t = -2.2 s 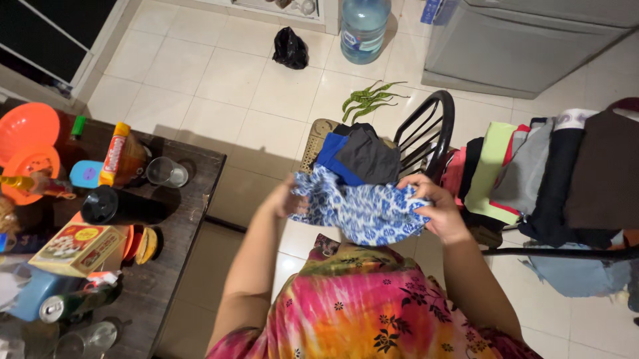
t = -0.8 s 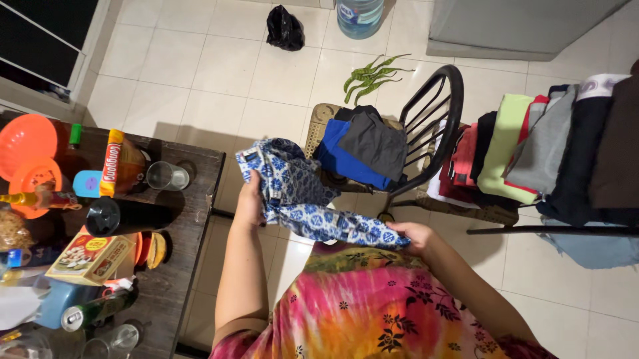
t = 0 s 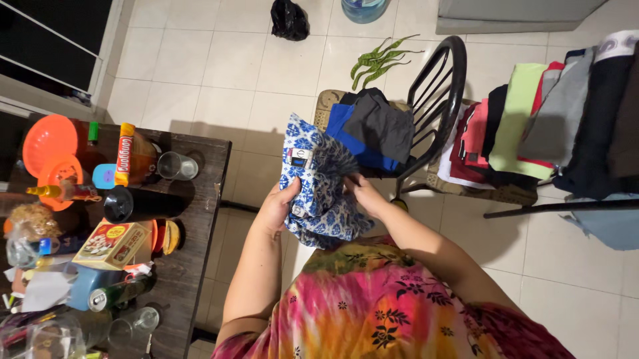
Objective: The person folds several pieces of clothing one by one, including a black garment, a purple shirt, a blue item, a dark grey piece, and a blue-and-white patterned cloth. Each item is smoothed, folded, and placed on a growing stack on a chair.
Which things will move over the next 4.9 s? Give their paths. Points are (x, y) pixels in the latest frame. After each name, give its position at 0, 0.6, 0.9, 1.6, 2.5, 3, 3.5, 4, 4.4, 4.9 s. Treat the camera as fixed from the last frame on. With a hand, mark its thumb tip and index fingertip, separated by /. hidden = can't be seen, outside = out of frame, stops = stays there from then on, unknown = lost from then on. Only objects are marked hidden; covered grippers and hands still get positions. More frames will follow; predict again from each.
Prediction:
blue-and-white patterned garment: (321, 187) (312, 190) (306, 190) (301, 181) (355, 173) (351, 175) (348, 172) (370, 207) (367, 231) (309, 192)
left hand: (297, 181)/(308, 174) (258, 174)/(274, 167) (261, 156)/(281, 153) (266, 166)/(268, 146) (266, 164)/(273, 134) (261, 153)/(265, 139) (257, 161)/(270, 149) (250, 178)/(264, 165) (299, 216)/(314, 224) (247, 152)/(260, 137)
right hand: (345, 181)/(344, 177) (385, 169)/(385, 156) (374, 197)/(376, 182) (365, 209)/(356, 191) (442, 168)/(446, 147) (445, 202)/(445, 176) (434, 178)/(434, 170) (461, 229)/(464, 219) (404, 199)/(387, 208) (359, 233)/(346, 225)

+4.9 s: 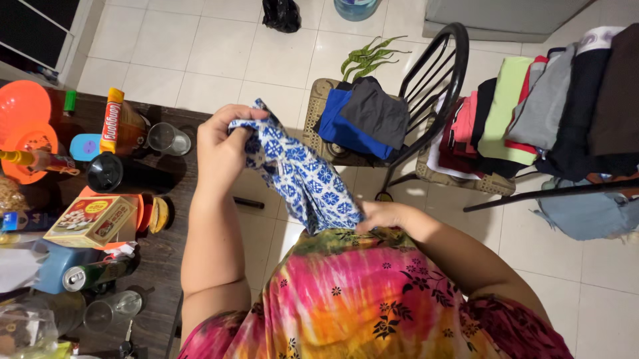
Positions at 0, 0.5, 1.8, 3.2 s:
blue-and-white patterned garment: (305, 177) (352, 184) (365, 166) (371, 118)
left hand: (246, 131)/(261, 116) (290, 175)/(324, 174) (297, 159)/(305, 155) (373, 115)/(373, 109)
right hand: (352, 222)/(338, 216) (376, 171)/(364, 167) (370, 168)/(373, 157) (364, 137)/(376, 123)

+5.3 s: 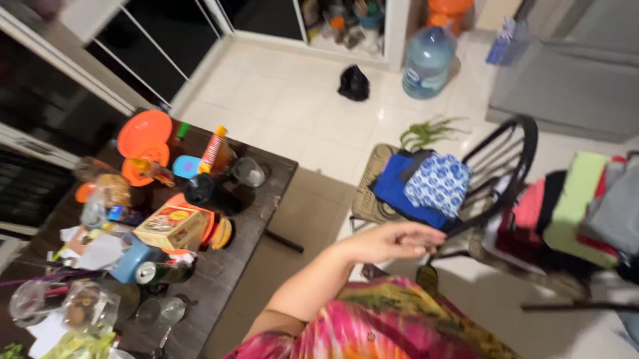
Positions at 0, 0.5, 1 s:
left hand: (420, 251)/(440, 236) (403, 203)/(421, 190) (391, 204)/(407, 222)

